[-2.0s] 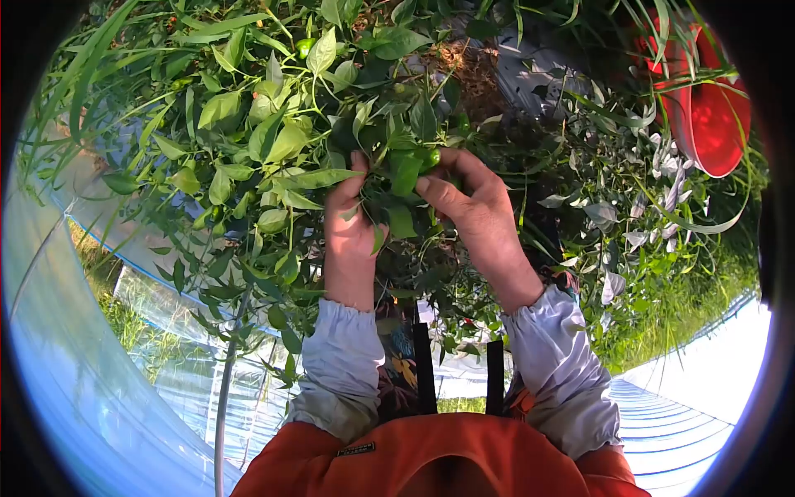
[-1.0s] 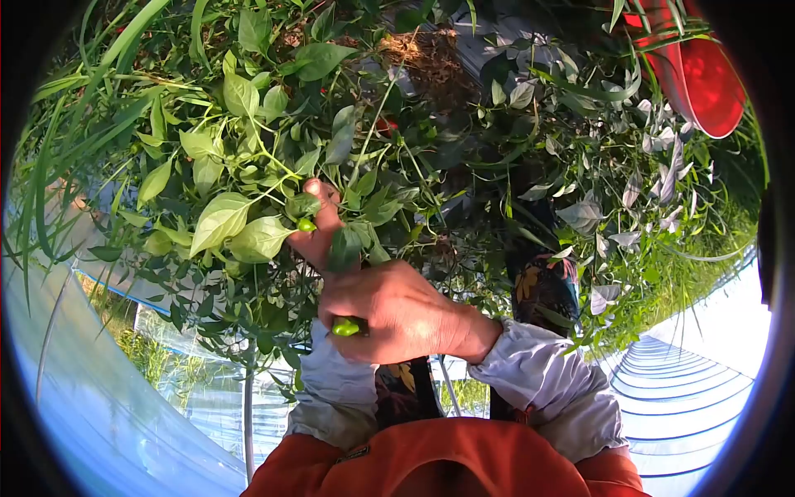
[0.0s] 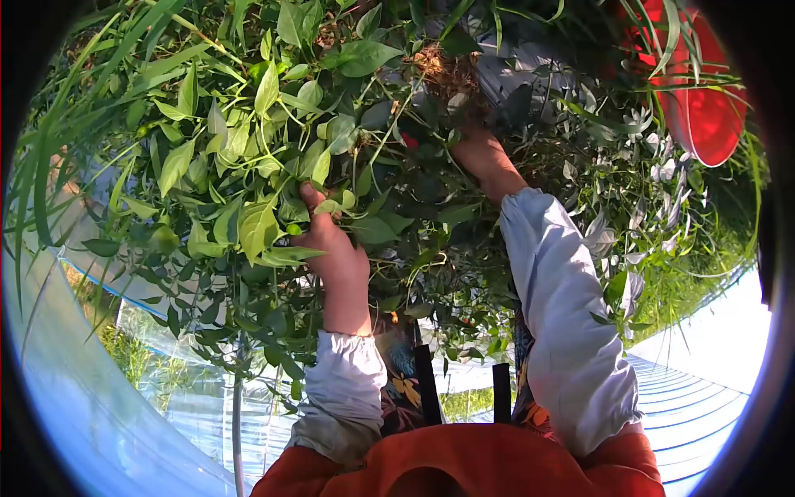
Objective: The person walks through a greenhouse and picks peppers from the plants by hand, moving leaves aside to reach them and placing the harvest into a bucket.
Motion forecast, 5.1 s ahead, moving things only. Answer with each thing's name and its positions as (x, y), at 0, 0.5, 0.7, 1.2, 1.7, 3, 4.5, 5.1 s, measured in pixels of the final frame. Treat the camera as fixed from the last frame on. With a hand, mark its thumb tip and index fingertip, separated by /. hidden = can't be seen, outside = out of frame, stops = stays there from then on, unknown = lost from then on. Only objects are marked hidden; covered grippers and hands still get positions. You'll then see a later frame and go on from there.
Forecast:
left hand: (299, 190)/(318, 191) (410, 187)/(418, 174) (405, 200)/(423, 193) (422, 220)/(415, 198) (422, 239)/(442, 210) (373, 186)/(391, 167) (417, 202)/(416, 187) (424, 193)/(430, 191)
right hand: (445, 145)/(447, 126) (433, 243)/(442, 205) (436, 259)/(441, 220) unknown

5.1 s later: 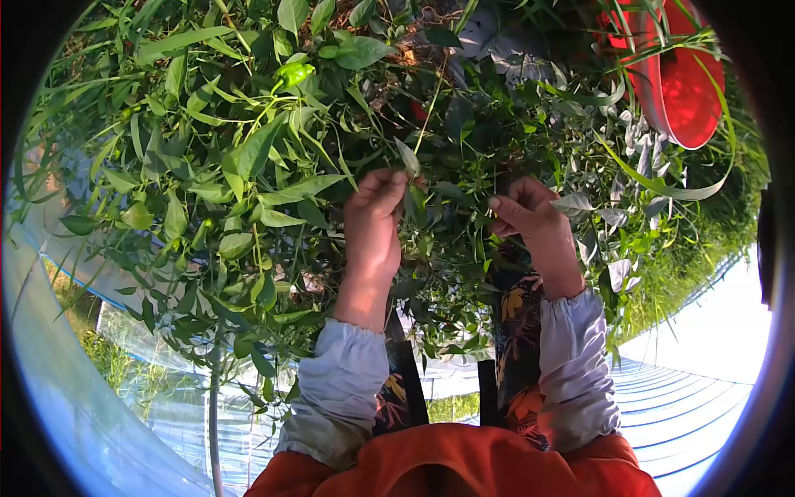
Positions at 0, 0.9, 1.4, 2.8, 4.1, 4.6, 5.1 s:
left hand: (400, 173)/(406, 172) (372, 170)/(379, 167) (388, 169)/(393, 170) (414, 191)/(370, 157) (245, 265)/(202, 260) (190, 309)/(162, 303) (275, 270)/(260, 238)
right hand: (491, 194)/(496, 200) (516, 130)/(521, 119) (478, 190)/(478, 178) (651, 365)/(664, 338) (383, 82)/(271, 22) (200, 241)/(190, 220) (379, 148)/(363, 148)

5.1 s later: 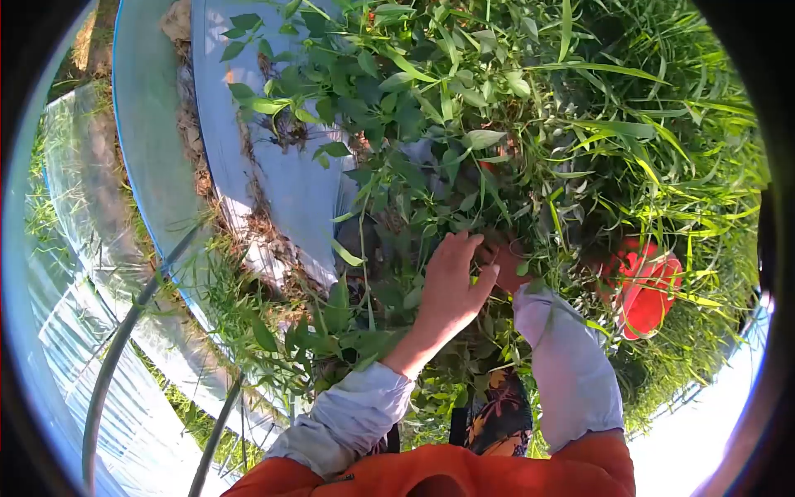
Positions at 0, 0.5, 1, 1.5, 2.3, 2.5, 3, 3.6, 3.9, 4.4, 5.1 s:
handful of green peppers: hidden hidden hidden hidden hidden hidden hidden (513, 235) (392, 169) (432, 134) (405, 186)
left hand: (494, 269)/(476, 238) (390, 225)/(382, 214) (355, 222)/(350, 214) (349, 224)/(344, 216) (515, 286)/(507, 248) (519, 301)/(513, 272) (519, 307)/(514, 297) (517, 319)/(510, 300) (520, 322)/(515, 299) (511, 328)/(505, 306) (402, 207)/(402, 195)
right hand: (501, 239)/(487, 230) (470, 257)/(467, 236) (386, 156)/(385, 150) (374, 177)/(359, 170) (507, 241)/(489, 226) (523, 292)/(517, 291) (469, 263)/(458, 257) (492, 210)/(483, 213) (375, 150)/(376, 147) (444, 104)/(430, 109) (389, 169)/(382, 178)

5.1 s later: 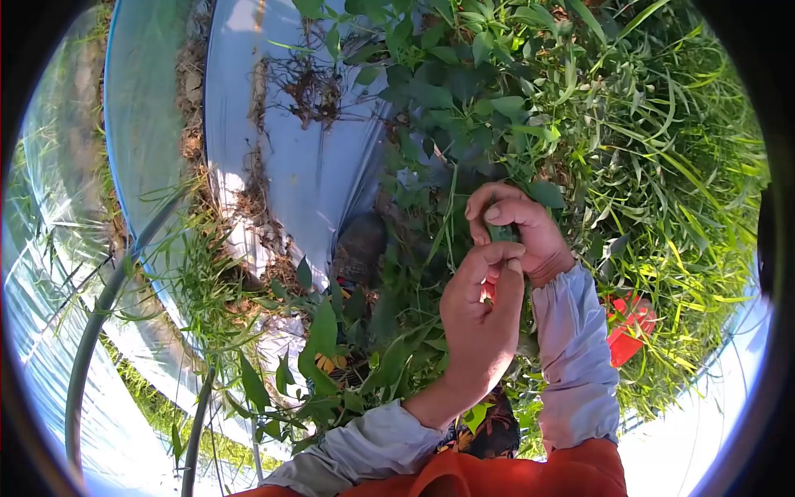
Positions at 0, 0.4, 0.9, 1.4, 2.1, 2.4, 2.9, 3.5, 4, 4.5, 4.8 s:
handful of green peppers: (501, 231) (394, 132) (414, 104) (514, 99) (632, 345) hidden hidden hidden hidden hidden hidden
left hand: (517, 267)/(518, 252) (470, 250)/(466, 231) (441, 234)/(439, 221) (462, 239)/(463, 224) (514, 249)/(511, 232) (534, 258)/(525, 243) (445, 254)/(429, 236) (390, 249)/(384, 232) (413, 246)/(405, 234) (449, 220)/(438, 189) (500, 200)/(433, 142)
right hand: (488, 206)/(471, 212) (388, 105)/(389, 108) (425, 64)/(434, 58) (557, 74)/(527, 56) (645, 337)/(628, 325) (649, 376)/(639, 376) (486, 272)/(477, 272) (457, 80)/(451, 77) (485, 89)/(463, 64) (552, 82)/(516, 49) (543, 137)/(520, 87)

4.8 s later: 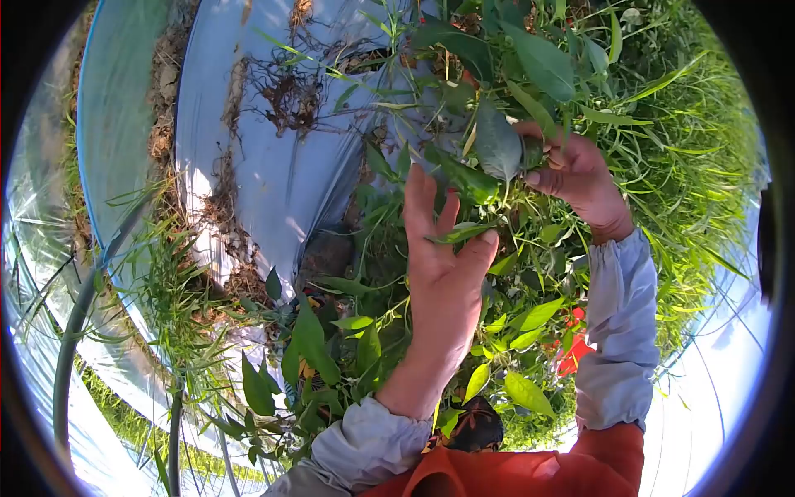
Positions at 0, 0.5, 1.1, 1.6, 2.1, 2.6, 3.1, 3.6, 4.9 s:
handful of green peppers: (530, 154) (558, 142) (637, 244) (578, 229) (486, 273) (495, 246) (517, 306) (499, 309) (525, 303)
left hand: (490, 238)/(427, 174) (532, 212)/(527, 191) (538, 224)/(520, 222) (490, 252)/(473, 247) (433, 274)/(410, 270) (451, 283)/(434, 279) (526, 282)/(519, 253) (492, 258)/(513, 272) (510, 248)/(535, 270)
right hand: (532, 179)/(513, 126) (548, 162)/(537, 116) (619, 242)/(644, 229) (549, 226)/(555, 218) (456, 286)/(463, 265) (465, 246)/(480, 224) (540, 319)/(523, 242) (525, 91)/(534, 87) (506, 78)/(505, 56)

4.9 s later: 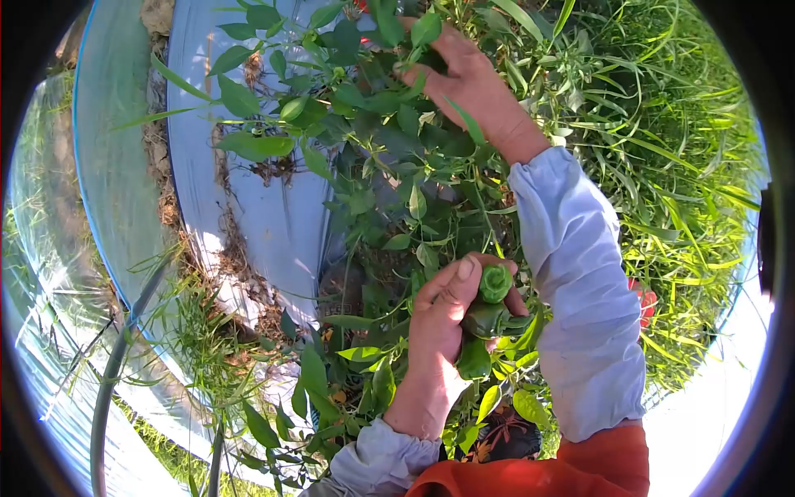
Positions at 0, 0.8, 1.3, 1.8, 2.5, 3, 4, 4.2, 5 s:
handful of green peppers: (487, 311) (465, 300) (513, 322) (511, 320) (506, 320) (514, 321) (532, 307) (527, 304) (493, 310)
left hand: (451, 254)/(501, 270) (433, 241)/(480, 260) (520, 263)/(519, 225) (524, 268)/(527, 265) (507, 261)/(515, 265) (514, 262)/(523, 264) (552, 257)/(545, 275) (555, 267)/(548, 285) (532, 328)/(538, 287)
right hand: (418, 71)/(414, 49) (495, 131)/(500, 123) (541, 229)/(517, 199) (504, 153)/(503, 162) (568, 131)/(556, 118) (613, 136)/(605, 135) (542, 192)/(506, 199) (535, 173)/(520, 166) (445, 126)/(446, 119)

